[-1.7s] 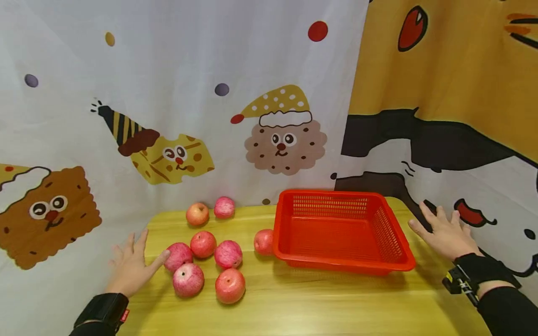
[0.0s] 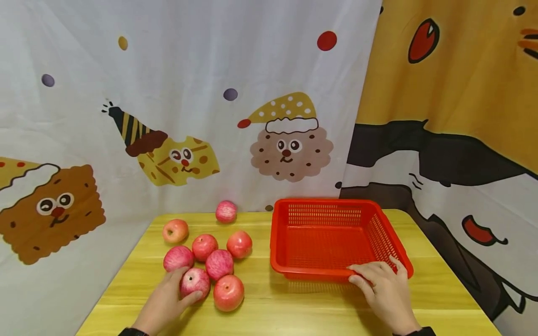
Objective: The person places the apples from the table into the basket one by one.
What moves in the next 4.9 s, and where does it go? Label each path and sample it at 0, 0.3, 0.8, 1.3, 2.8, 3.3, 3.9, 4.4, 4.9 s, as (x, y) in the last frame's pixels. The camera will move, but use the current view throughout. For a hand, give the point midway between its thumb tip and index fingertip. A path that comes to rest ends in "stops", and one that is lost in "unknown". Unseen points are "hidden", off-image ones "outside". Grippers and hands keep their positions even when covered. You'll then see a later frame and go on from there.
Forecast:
pink apple with pale top: (195, 284) (197, 284) (192, 280) (256, 241) (307, 264) stops
red apple: (229, 292) (229, 292) (229, 292) (229, 292) (229, 292) (229, 292) (238, 297) (250, 275) (288, 235)
left hand: (195, 281) (198, 280) (197, 276) (258, 241) (287, 259) (259, 294) (246, 300) (259, 272) (297, 231)

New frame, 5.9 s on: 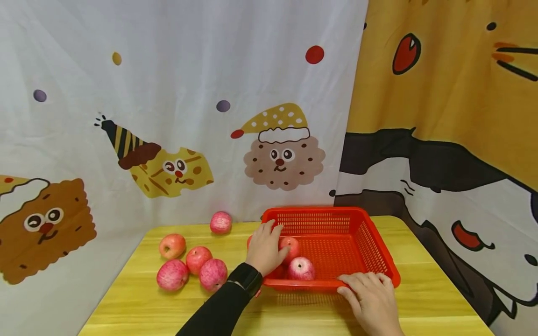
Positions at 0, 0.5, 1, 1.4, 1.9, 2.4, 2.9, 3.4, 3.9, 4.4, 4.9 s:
streaked pink apple: (213, 274) (213, 276) (214, 277) (218, 275) (240, 258) (284, 264) (288, 270) (283, 270) stops
left hand: (287, 238) (238, 260) (222, 277) (225, 274) (246, 257) (288, 261) (291, 266) (259, 267) (191, 266) (189, 272) (187, 273)
right hand: (339, 287) (345, 287) (357, 288) stops

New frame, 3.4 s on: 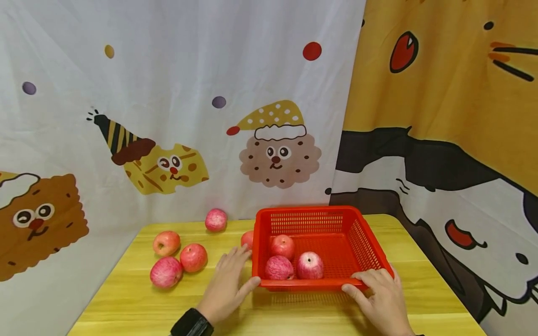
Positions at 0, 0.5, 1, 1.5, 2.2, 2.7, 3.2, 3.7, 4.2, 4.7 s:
streaked pink apple: (166, 273) (166, 273) (171, 272) (171, 272) (206, 262) (301, 263) (308, 264) (312, 268) (309, 266) (307, 264)
left hand: (254, 265) (186, 264) (183, 269) (182, 270) (216, 257) (313, 264) (318, 264) (317, 271) (312, 268) (197, 223)

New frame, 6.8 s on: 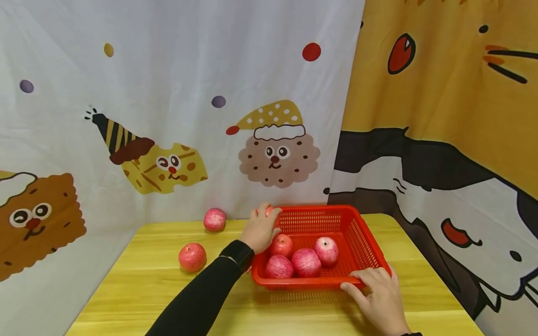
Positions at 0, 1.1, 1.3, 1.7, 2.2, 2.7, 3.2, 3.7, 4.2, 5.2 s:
red and yellow apple: (268, 215) (276, 233) (279, 233) (309, 232) stops
red apple: (192, 258) (192, 258) (192, 258) (192, 258) (192, 258) (194, 254) (194, 254) (196, 252) (254, 228) (278, 234)
left hand: (281, 221) (283, 232) (282, 228) (267, 219) (206, 242) (199, 251) (200, 251) (204, 248) (262, 226) (288, 240)

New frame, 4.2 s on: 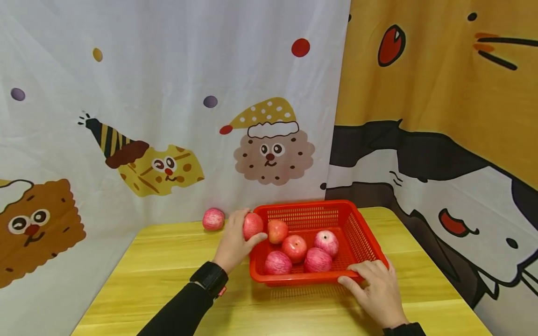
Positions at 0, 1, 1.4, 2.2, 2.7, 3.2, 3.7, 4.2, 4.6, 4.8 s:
red apple: (250, 226) (274, 228) (272, 226) (271, 235) (264, 234) (265, 239) stops
red apple: (243, 238) (243, 238) (243, 238) (243, 238) (243, 238) (243, 238) hidden hidden hidden (246, 255)
left hand: (258, 224) (286, 237) (283, 235) (277, 247) (277, 234) (242, 223) (256, 235) (253, 235) (256, 247) (254, 255)

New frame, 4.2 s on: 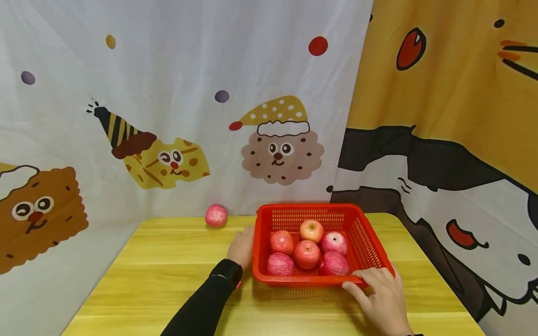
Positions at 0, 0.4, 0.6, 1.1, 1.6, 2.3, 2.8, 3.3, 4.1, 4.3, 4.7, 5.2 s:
red apple: hidden hidden (250, 255) (246, 267) (244, 213) (276, 222) (282, 231) stops
mottled pink apple: (216, 216) (216, 216) (216, 216) (216, 216) (216, 216) (216, 216) (216, 216) (216, 216) (216, 216) (218, 216) (220, 216) (214, 230)
left hand: (257, 234) (260, 247) (257, 255) (255, 265) (252, 213) (285, 224) (285, 232) (286, 235) (264, 215) (238, 212) (227, 217) (219, 231)

